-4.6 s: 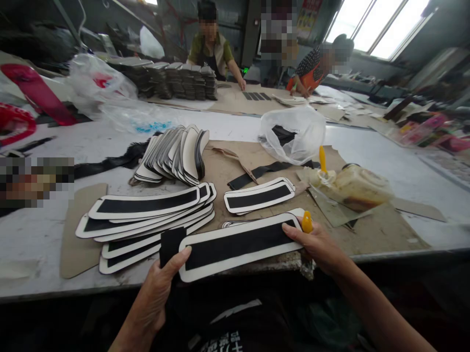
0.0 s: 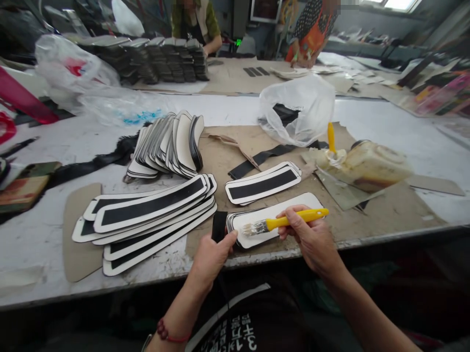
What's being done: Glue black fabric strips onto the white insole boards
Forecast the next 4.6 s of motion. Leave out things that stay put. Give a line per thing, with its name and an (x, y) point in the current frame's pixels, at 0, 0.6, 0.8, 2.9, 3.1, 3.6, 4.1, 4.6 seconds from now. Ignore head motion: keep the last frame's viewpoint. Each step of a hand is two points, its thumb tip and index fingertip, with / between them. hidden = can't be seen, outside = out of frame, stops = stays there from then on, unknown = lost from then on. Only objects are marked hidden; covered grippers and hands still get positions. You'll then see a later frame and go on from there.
yellow-handled glue brush: (285, 221) (331, 214) (343, 211) hidden hidden hidden (283, 260) (281, 250)
bunch of black fabric strips: (219, 227) (218, 227) (218, 226) hidden hidden hidden (248, 262) (244, 259)
right hand: (288, 212)/(283, 216) (323, 208)/(323, 211) (335, 206)/(333, 207) unknown

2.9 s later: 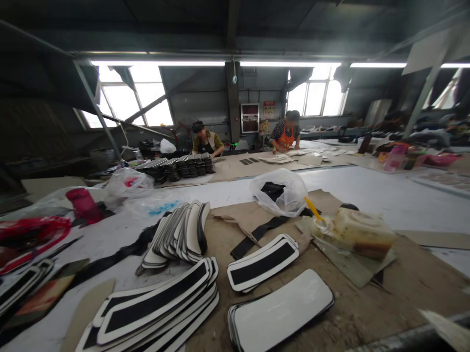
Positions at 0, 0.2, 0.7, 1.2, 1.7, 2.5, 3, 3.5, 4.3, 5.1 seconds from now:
yellow-handled glue brush: hidden hidden hidden outside (277, 348) (270, 339) (276, 334) outside (252, 310) (290, 305)
bunch of black fabric strips: hidden hidden hidden outside outside outside outside outside (220, 318) (225, 319)
black fabric strip: hidden hidden hidden hidden (258, 337) (243, 341) (255, 348) (329, 327) (259, 330) (281, 320)

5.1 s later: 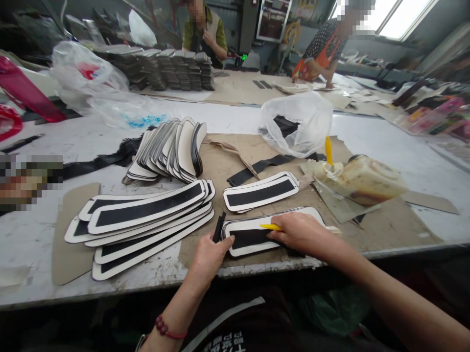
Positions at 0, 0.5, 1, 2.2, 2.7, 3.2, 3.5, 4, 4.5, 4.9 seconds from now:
yellow-handled glue brush: (283, 228) (321, 219) (321, 218) (347, 240) (348, 245) (345, 247) (341, 256) (333, 265) (330, 257) (321, 251)
white insole board: (275, 233) (275, 233) (275, 233) (275, 233) (277, 232) (274, 231) (266, 239) (262, 244) (261, 239) (258, 232)
bunch of black fabric strips: (219, 229) (219, 227) (220, 227) (219, 228) (216, 229) (201, 232) (190, 235) (183, 239) (186, 238) (178, 235)
black fabric strip: (270, 236) (266, 234) (266, 232) (267, 232) (275, 232) (274, 229) (265, 236) (259, 241) (260, 238) (257, 232)
left hand: (236, 236)/(231, 235) (237, 234)/(228, 241) (239, 233)/(226, 241) (238, 234)/(225, 239) (237, 234)/(224, 227) unknown
right hand: (270, 233)/(277, 234) (301, 220)/(307, 220) (298, 219)/(305, 219) (326, 225)/(317, 217) (319, 216)/(327, 225) (319, 216)/(328, 224) (316, 220)/(324, 234) (324, 222)/(323, 244) (313, 223)/(317, 233) (319, 211)/(318, 228)

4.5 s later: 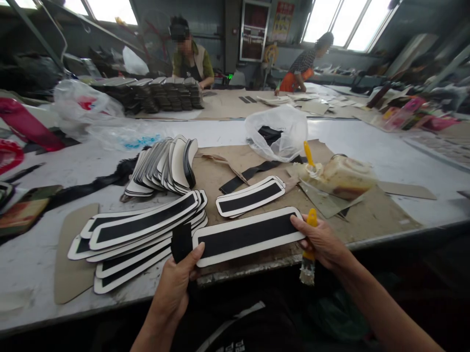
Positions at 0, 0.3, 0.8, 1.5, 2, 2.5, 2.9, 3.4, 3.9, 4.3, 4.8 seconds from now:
yellow-handled glue brush: (310, 246) (301, 242) (303, 233) (291, 237) (300, 210) (259, 226) (296, 218) (320, 210) (308, 234) (262, 246) (292, 255)
white insole board: (248, 237) (245, 233) (237, 235) (225, 235) (140, 226) stops
bunch of black fabric strips: (181, 243) (174, 241) (173, 245) (142, 247) (182, 241) (212, 237) (212, 239) (211, 238) (202, 244) (227, 264) (218, 253)
black fabric strip: (248, 237) (245, 232) (237, 235) (225, 234) (140, 226) stops
black fabric strip: hidden hidden hidden hidden hidden hidden hidden hidden hidden (243, 247) (272, 261)
left hand: (208, 245)/(203, 244) (202, 243)/(197, 238) (200, 241)/(193, 237) (173, 244)/(160, 242) unknown
right hand: (292, 217)/(300, 227) (295, 207)/(299, 222) (283, 212)/(288, 221) (277, 201)/(281, 217) (306, 187)/(292, 203) (260, 213)/(261, 219) (290, 210)/(292, 213) (315, 205)/(314, 206) (286, 224)/(284, 233) (240, 247)/(246, 259) (285, 223)/(285, 231)

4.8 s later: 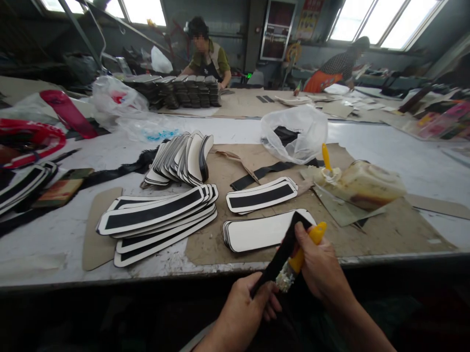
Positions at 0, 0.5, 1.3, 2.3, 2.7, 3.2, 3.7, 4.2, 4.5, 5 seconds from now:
yellow-handled glue brush: (300, 256) (273, 224) (242, 225) (320, 219) (316, 217) (313, 218) (323, 216) (334, 230) (337, 224) (334, 238)
bunch of black fabric strips: (224, 245) (218, 236) (218, 230) (220, 231) (220, 231) (223, 229) (221, 231) (220, 230) (218, 231) (196, 235)
black fabric strip: (278, 259) (278, 244) (262, 242) (263, 233) (262, 233) (262, 234) (264, 233) (266, 231) (270, 229) (265, 229)
left hand: (278, 278)/(279, 294) (236, 238)/(229, 236) (236, 233)/(227, 242) (236, 233)/(226, 247) (235, 233)/(223, 248) (237, 232)/(226, 249) (236, 234)/(226, 246) (235, 233)/(227, 247) (235, 235)/(226, 242) (218, 236)/(208, 244)
right hand: (295, 223)/(294, 232) (258, 231)/(271, 237) (236, 232)/(242, 234) (294, 217)/(300, 219) (292, 217)/(298, 219) (291, 219)/(296, 220) (302, 214)/(311, 213) (317, 216)/(315, 221) (309, 212)/(323, 226) (316, 212)/(324, 222)

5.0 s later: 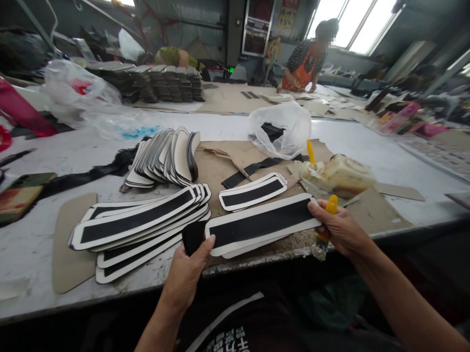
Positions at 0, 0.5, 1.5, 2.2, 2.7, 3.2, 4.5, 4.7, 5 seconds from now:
yellow-handled glue brush: (326, 227) (321, 225) (329, 212) (326, 209) (331, 214) (322, 219) (301, 214) (308, 213) (318, 216)
white insole board: (263, 225) (254, 228) (271, 221) (268, 219) (274, 216) (269, 219) (247, 219) (248, 220) (251, 220)
bunch of black fabric strips: (194, 238) (188, 239) (207, 235) (205, 235) (197, 226) (190, 233) (175, 231) (173, 232) (185, 234)
black fabric strip: (263, 225) (252, 228) (264, 222) (262, 219) (270, 218) (269, 217) (246, 219) stops
left hand: (217, 236)/(207, 245) (212, 236)/(206, 239) (233, 225)/(223, 232) (232, 225)/(222, 232) (229, 221)/(218, 218) (218, 227)/(209, 237) (199, 227)/(197, 222) (201, 225)/(200, 221) (211, 223)/(202, 219)
right hand: (310, 204)/(316, 213) (295, 209)/(305, 219) (311, 204)/(316, 213) (305, 204)/(309, 210) (314, 201)/(314, 206) (306, 202)/(312, 206) (291, 191)/(285, 194) (297, 191)/(293, 201) (302, 197)/(305, 211)

